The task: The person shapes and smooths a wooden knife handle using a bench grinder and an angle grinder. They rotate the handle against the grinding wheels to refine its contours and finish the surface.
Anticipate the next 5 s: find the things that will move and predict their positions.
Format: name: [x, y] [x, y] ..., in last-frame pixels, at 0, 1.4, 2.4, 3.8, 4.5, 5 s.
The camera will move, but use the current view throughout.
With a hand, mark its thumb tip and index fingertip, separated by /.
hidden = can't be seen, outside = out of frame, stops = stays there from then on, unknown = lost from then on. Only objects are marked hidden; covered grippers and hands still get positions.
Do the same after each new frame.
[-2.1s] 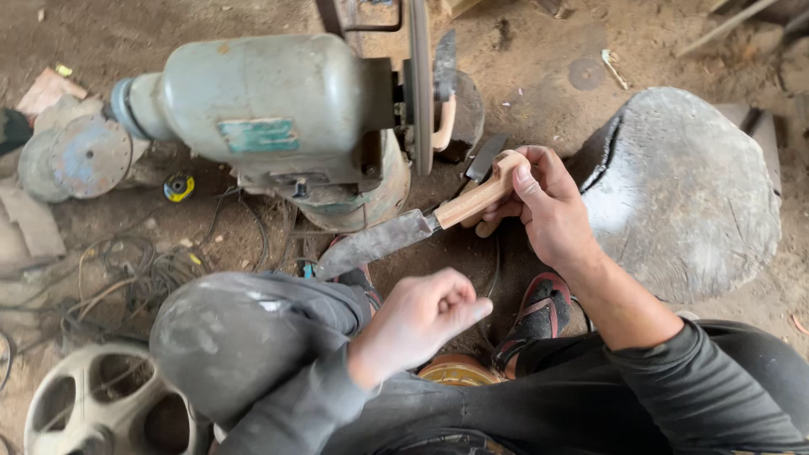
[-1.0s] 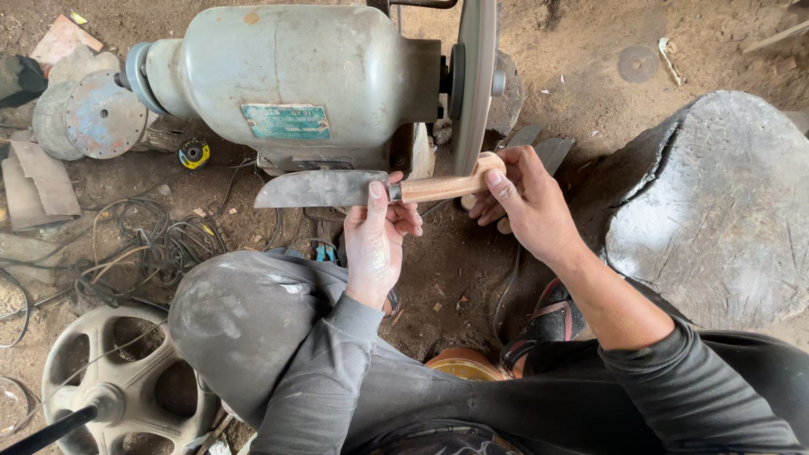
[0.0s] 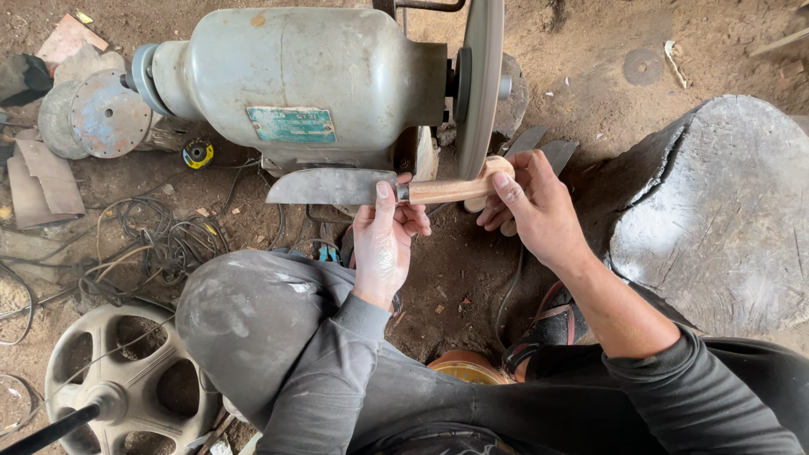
wooden-handled knife with broad curved blade: [392, 191] [389, 192] [393, 196] [379, 205] [372, 192] [411, 212]
left hand: [380, 188]/[411, 179] [379, 187]/[403, 181] [381, 190]/[402, 193] [386, 200]/[407, 189] [364, 191]/[389, 182] [419, 214]/[425, 192]
right hand: [501, 172]/[501, 169] [490, 163]/[494, 167] [488, 153]/[495, 169] [488, 164]/[480, 157] [479, 172]/[482, 169] [507, 162]/[504, 142]

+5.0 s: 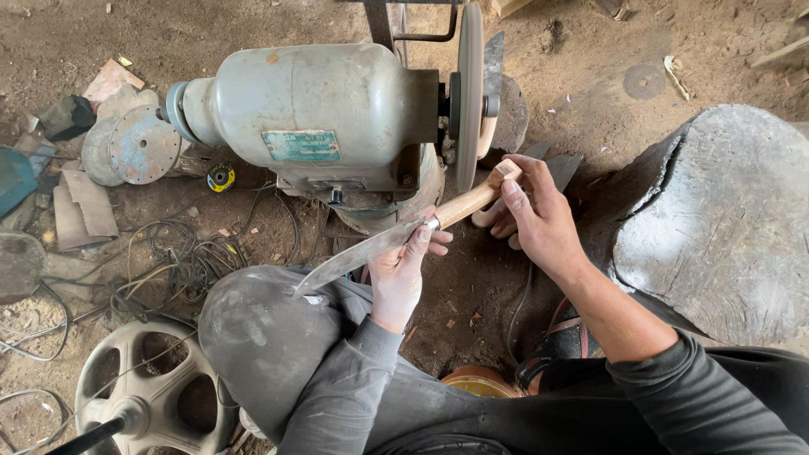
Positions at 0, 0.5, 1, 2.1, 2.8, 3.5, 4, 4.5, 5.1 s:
wooden-handled knife with broad curved blade: [417, 229] [427, 221] [456, 247] [386, 221] [383, 220] [412, 255] [434, 262] [418, 260] [490, 277]
left hand: [425, 230]/[431, 209] [431, 225]/[443, 212] [461, 271]/[462, 242] [371, 209]/[388, 215] [369, 211]/[391, 220] [407, 249]/[420, 246] [437, 268]/[443, 264] [408, 255]/[417, 252] [511, 293]/[504, 268]
right hand: [507, 182]/[505, 163] [527, 170]/[519, 171] [539, 164]/[521, 152] [488, 184]/[489, 182] [480, 185]/[484, 187] [496, 175]/[484, 177] [488, 161]/[484, 167] [484, 167]/[485, 172] [530, 168]/[510, 174]

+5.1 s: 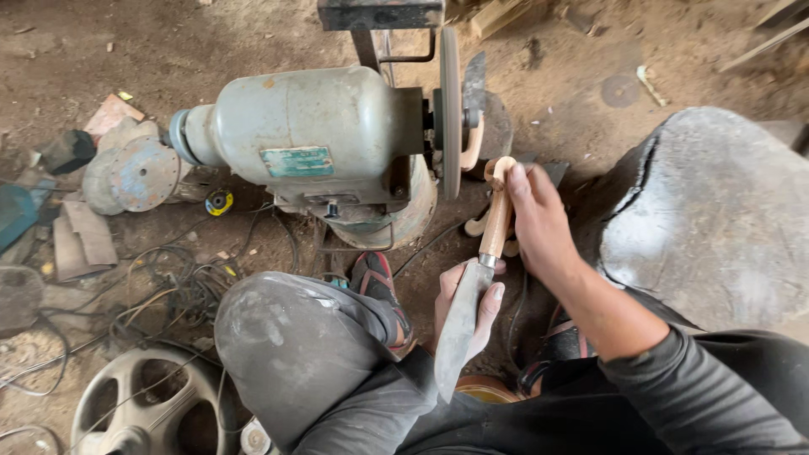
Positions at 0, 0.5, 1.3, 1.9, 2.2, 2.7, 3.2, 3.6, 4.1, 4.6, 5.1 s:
wooden-handled knife with broad curved blade: [483, 272] [511, 256] [500, 248] [573, 172] [578, 182] [514, 276] [543, 214] [563, 157] [563, 202] [564, 232] [559, 201]
left hand: [504, 285]/[496, 262] [485, 215]/[500, 210] [482, 195]/[491, 179] [499, 175]/[497, 149] [500, 178]/[501, 157] [479, 209]/[498, 202] [483, 190]/[487, 173] [485, 180]/[484, 162] [526, 205]/[519, 184] [509, 206]/[499, 193] [500, 194]/[515, 180]
right hand: [515, 166]/[497, 174] [493, 207]/[501, 201] [466, 212]/[480, 181] [510, 194]/[498, 160] [508, 195]/[501, 162] [482, 226]/[500, 212] [486, 211]/[490, 170] [499, 187]/[488, 164] [530, 223]/[503, 205] [523, 240]/[531, 207] [510, 234]/[526, 208]

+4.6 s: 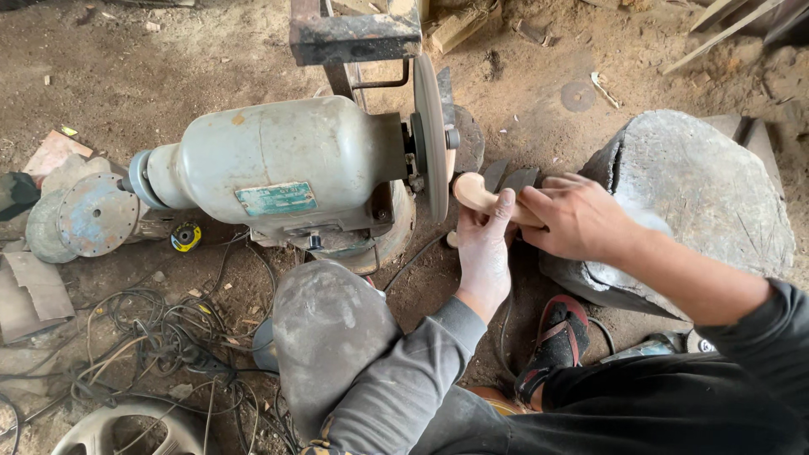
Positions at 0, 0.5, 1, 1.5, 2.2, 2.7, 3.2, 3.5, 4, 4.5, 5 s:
wooden-handled knife with broad curved blade: [562, 220] [554, 189] [538, 248] [508, 260] [537, 251] [481, 243] [465, 231] [468, 230] [470, 233] [487, 246] [505, 265]
left hand: [506, 199]/[492, 187] [496, 188]/[507, 172] [481, 196]/[508, 202] [476, 203]/[492, 210] [545, 251]/[541, 225] [474, 245]/[467, 235] [458, 228]/[455, 222] [458, 227]/[453, 219] [460, 232]/[455, 226] [490, 249]/[478, 233] [521, 282]/[515, 276]
right hand: [522, 232]/[527, 198] [507, 227]/[519, 199] [499, 241]/[513, 227] [489, 246]/[498, 234] [519, 260]/[509, 247] [525, 229]/[511, 211] [514, 213]/[495, 201] [525, 212]/[504, 201] [514, 212]/[507, 206] [506, 211]/[499, 192] [498, 207]/[500, 200]

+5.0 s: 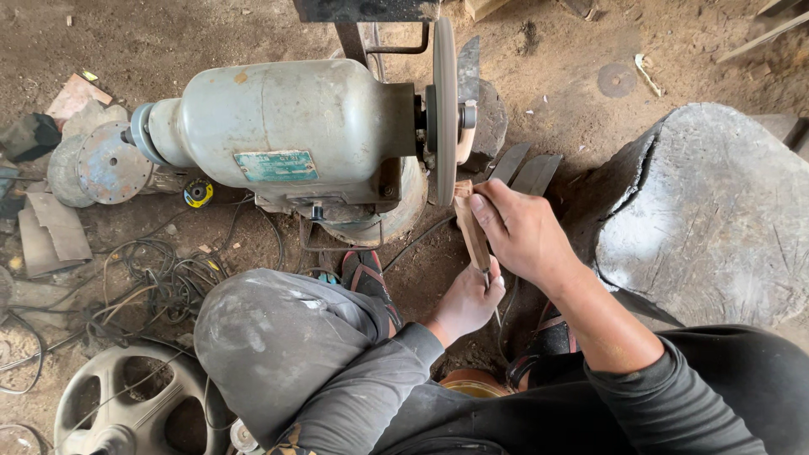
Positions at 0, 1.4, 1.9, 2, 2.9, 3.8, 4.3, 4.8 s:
wooden-handled knife with broad curved blade: [482, 262] [481, 232] [486, 259] [485, 261] [451, 281] [480, 269] [504, 264] [509, 276]
left hand: [500, 280]/[495, 274] [497, 229]/[487, 217] [511, 275]/[501, 267] [510, 277]/[495, 281] [468, 296]/[457, 317] [479, 284]/[469, 286] [504, 279]/[504, 284] [504, 284]/[508, 296]
right hand: [473, 202]/[478, 195] [494, 209]/[488, 175] [484, 205]/[479, 171] [480, 202]/[475, 170] [480, 182]/[482, 174] [549, 230]/[553, 199] [567, 232]/[543, 205] [539, 275]/[527, 248]

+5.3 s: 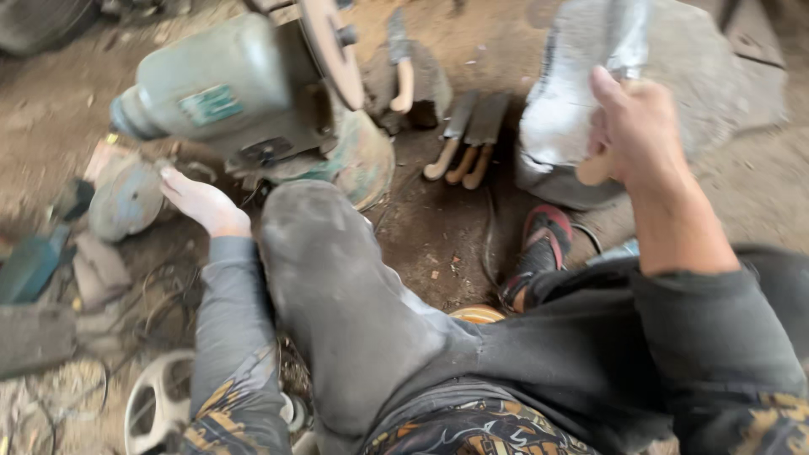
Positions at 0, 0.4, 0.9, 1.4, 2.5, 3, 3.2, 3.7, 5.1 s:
wooden-handled knife with broad curved blade: [622, 78] [612, 136] [656, 149] [656, 149] [699, 87] [720, 112] [731, 114] [717, 150] [699, 154]
corded angle grinder with flap disc: [619, 252] [619, 252] [619, 252] [713, 291] outside outside outside outside [728, 243]
left hand: [159, 175]/[166, 168] [219, 161]/[210, 158] [353, 215]/[342, 201] [609, 176]/[625, 161] [731, 41]/[728, 39] [726, 75]/[732, 54] [734, 31]/[740, 38] [696, 77]/[714, 110] [688, 88]/[684, 121]
right hand: [596, 72]/[599, 114] [629, 125]/[598, 160] [741, 172]/[751, 171] [624, 273]/[648, 301] outside outside outside [753, 240]/outside [714, 222]/[772, 215]

